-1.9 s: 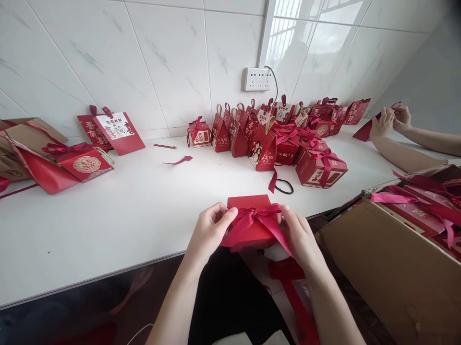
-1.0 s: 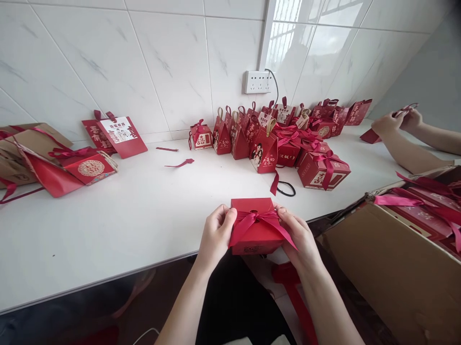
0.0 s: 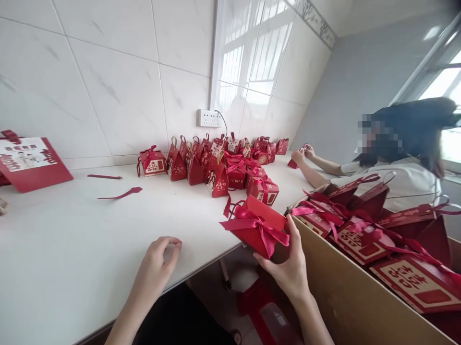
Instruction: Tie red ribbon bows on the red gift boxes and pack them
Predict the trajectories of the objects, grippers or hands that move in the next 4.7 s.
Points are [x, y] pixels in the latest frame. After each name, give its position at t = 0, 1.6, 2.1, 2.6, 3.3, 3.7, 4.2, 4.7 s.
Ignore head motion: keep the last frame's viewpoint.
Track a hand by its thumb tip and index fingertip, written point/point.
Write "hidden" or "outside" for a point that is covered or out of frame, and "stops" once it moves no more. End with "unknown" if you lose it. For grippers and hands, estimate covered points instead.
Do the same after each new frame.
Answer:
red gift box with pink-red ribbon bow: [260, 226] [363, 245] hidden hidden hidden hidden hidden hidden
red gift box with bow and gold rope handle: outside outside outside outside outside [93, 193] [151, 201] [155, 206]
left hand: [181, 244]/[181, 247] [177, 273]/[193, 241] [199, 297]/[196, 245] [43, 224]/[39, 211] outside [92, 211]/[51, 182] [135, 220]/[114, 186] [128, 214]/[134, 191]
right hand: [256, 251]/[287, 215] [364, 251]/[381, 241] unknown

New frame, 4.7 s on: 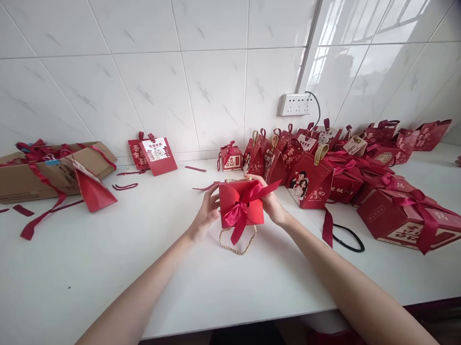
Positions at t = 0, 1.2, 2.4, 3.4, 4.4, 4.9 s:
red gift box with bow and gold rope handle: [241, 204] [225, 198] [222, 197] [222, 201] [226, 199] [224, 198]
left hand: [221, 211]/[221, 183] [223, 201]/[207, 184] [228, 198]/[210, 187] [228, 201]/[208, 189] [213, 191]/[209, 201] [215, 192]/[208, 196]
right hand: [255, 189]/[243, 178] [249, 194]/[248, 200] [234, 212]/[238, 219] [238, 202]/[246, 204] [241, 195]/[246, 201] [239, 206]/[237, 207]

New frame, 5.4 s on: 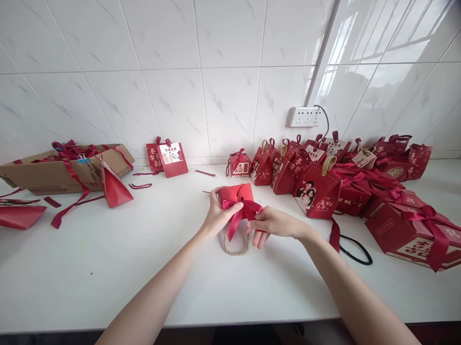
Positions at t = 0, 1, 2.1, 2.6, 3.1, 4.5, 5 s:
right hand: [243, 223]/[250, 237] [249, 213]/[261, 221] [250, 201]/[260, 216] [246, 212]/[260, 221] [249, 217]/[258, 222] [241, 228]/[243, 244] [250, 212]/[258, 228]

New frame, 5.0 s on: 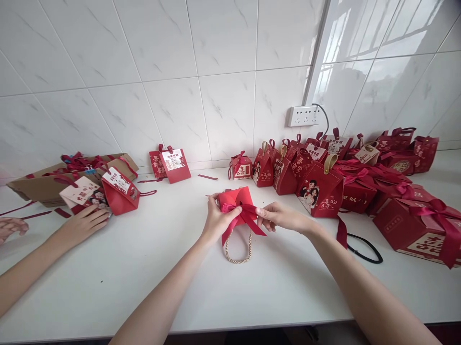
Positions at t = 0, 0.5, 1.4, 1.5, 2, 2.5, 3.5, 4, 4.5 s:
left hand: [239, 206]/[224, 197] [239, 206]/[223, 197] [240, 207]/[226, 197] [240, 207]/[226, 197] [240, 209]/[229, 196] [225, 203]/[221, 192] [225, 204]/[224, 205] [220, 198]/[219, 203] [228, 207]/[225, 208]
right hand: [253, 214]/[262, 230] [252, 210]/[263, 219] [250, 233]/[249, 184] [250, 231]/[248, 184] [251, 230]/[247, 186] [252, 228]/[248, 186] [252, 228]/[248, 188] [250, 219]/[251, 187] [249, 219]/[257, 185]

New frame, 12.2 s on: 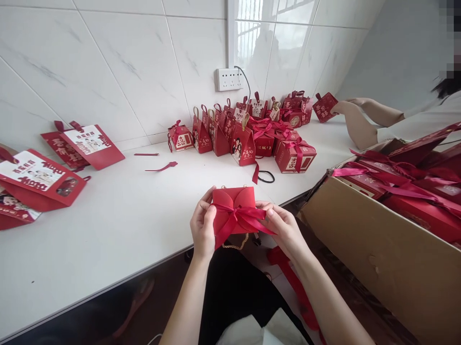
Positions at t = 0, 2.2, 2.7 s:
red gift box with bow and gold rope handle: [235, 212] outside hidden
left hand: [213, 204]/[215, 215] [232, 205]/[236, 207] [200, 202]/[203, 204]

